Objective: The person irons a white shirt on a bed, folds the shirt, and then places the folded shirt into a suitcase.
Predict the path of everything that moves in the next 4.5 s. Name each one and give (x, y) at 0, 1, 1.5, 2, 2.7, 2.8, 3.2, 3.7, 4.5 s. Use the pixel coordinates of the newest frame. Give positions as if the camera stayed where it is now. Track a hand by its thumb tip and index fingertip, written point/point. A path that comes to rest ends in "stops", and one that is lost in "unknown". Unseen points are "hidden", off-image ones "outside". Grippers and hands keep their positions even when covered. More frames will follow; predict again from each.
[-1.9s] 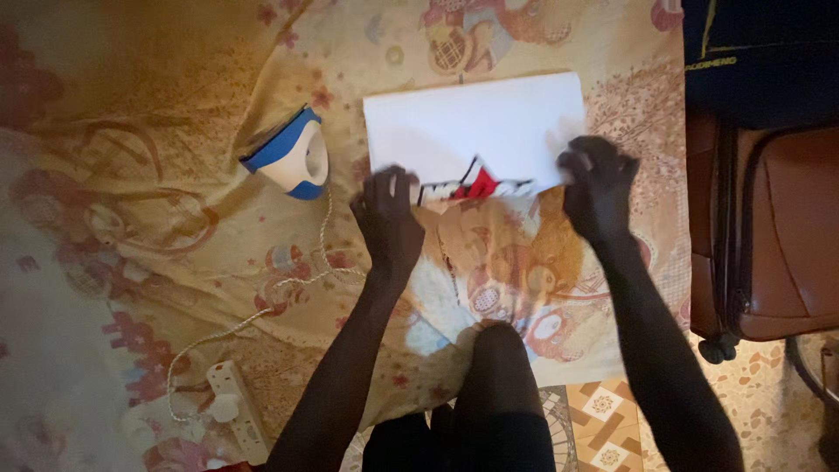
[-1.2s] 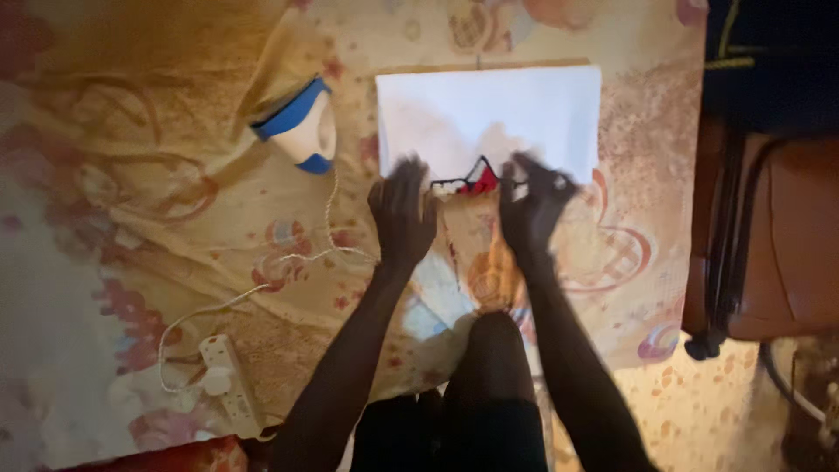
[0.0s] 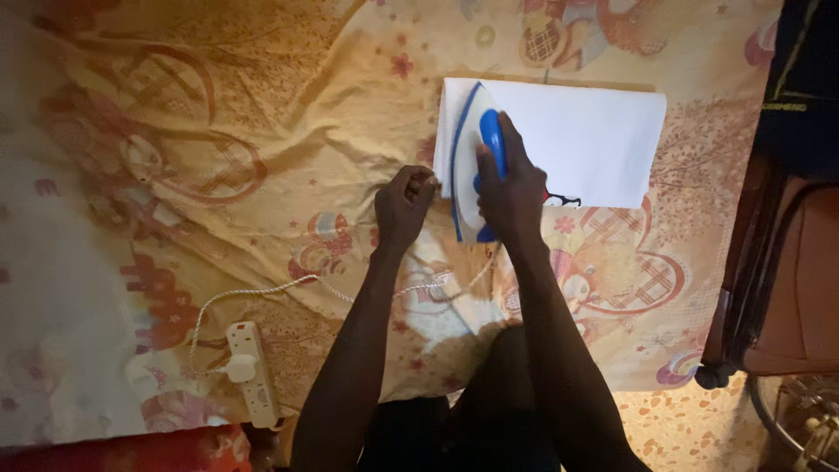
blue and white iron: (480, 164) (463, 155) (467, 173) (479, 191) (519, 188) (531, 167) (538, 157) (531, 148) (548, 167)
left hand: (434, 180)/(429, 173) (426, 177)/(426, 175) (427, 179)/(426, 177) (423, 175)/(423, 173) (456, 154)/(447, 138) (481, 140)/(475, 106) (494, 127)/(486, 80) stops
right hand: (480, 147)/(502, 113) (458, 141)/(480, 103) (461, 160)/(488, 122) (475, 174)/(504, 136) (520, 179)/(546, 146) (534, 155)/(563, 122) (539, 138)/(570, 100) (533, 136)/(561, 100) (550, 152)/(582, 115)

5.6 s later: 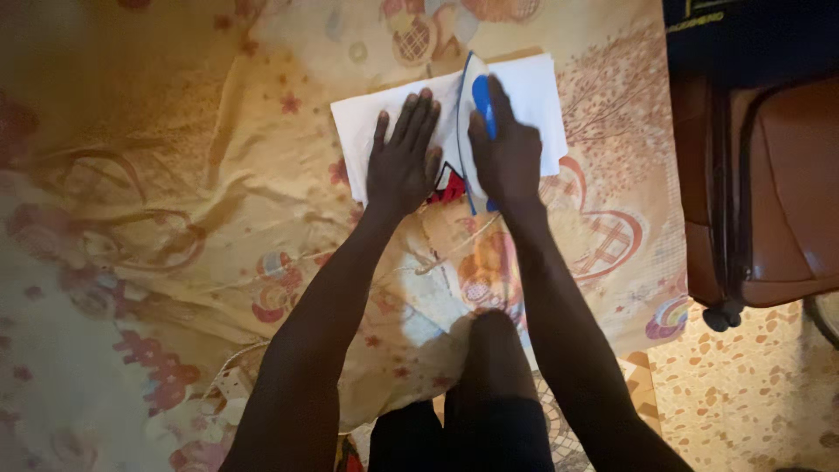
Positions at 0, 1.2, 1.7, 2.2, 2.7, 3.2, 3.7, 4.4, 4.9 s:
blue and white iron: (484, 131) (524, 116) (537, 125) (549, 152) (553, 175) (402, 168) (364, 166) (351, 169) (363, 208)
left hand: (438, 149)/(434, 102) (439, 148)/(434, 101) (441, 149)/(435, 101) (486, 145)/(482, 98) (482, 153)/(478, 103) (362, 175)/(348, 171) (345, 187)/(346, 179) (337, 187)/(343, 184) (334, 181)/(340, 182)
right hand: (473, 119)/(494, 81) (505, 108)/(532, 67) (525, 111)/(556, 77) (541, 138)/(575, 107) (545, 162)/(575, 134) (393, 167)/(408, 124) (359, 163)/(370, 123) (342, 161)/(349, 118) (358, 206)/(366, 164)

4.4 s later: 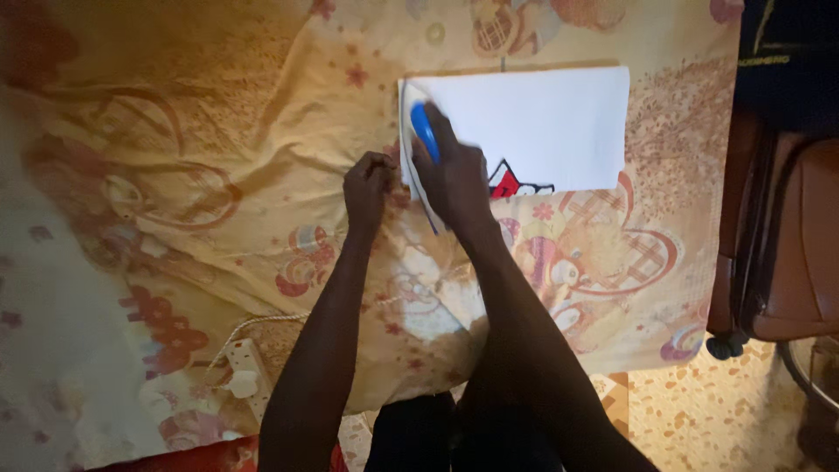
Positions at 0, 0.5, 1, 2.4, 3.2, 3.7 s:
blue and white iron: (429, 152) (435, 193) (474, 165) (286, 222) (290, 230) (290, 230)
left hand: (383, 168)/(390, 166) (383, 162)/(389, 163) (419, 161)/(399, 159) (328, 278)/(332, 276) (443, 234)/(431, 221) (447, 173)/(435, 166)
right hand: (413, 142)/(427, 100) (421, 191)/(435, 149) (469, 154)/(492, 117) (332, 254)/(309, 223) (515, 201)/(521, 187) (590, 130)/(622, 112)

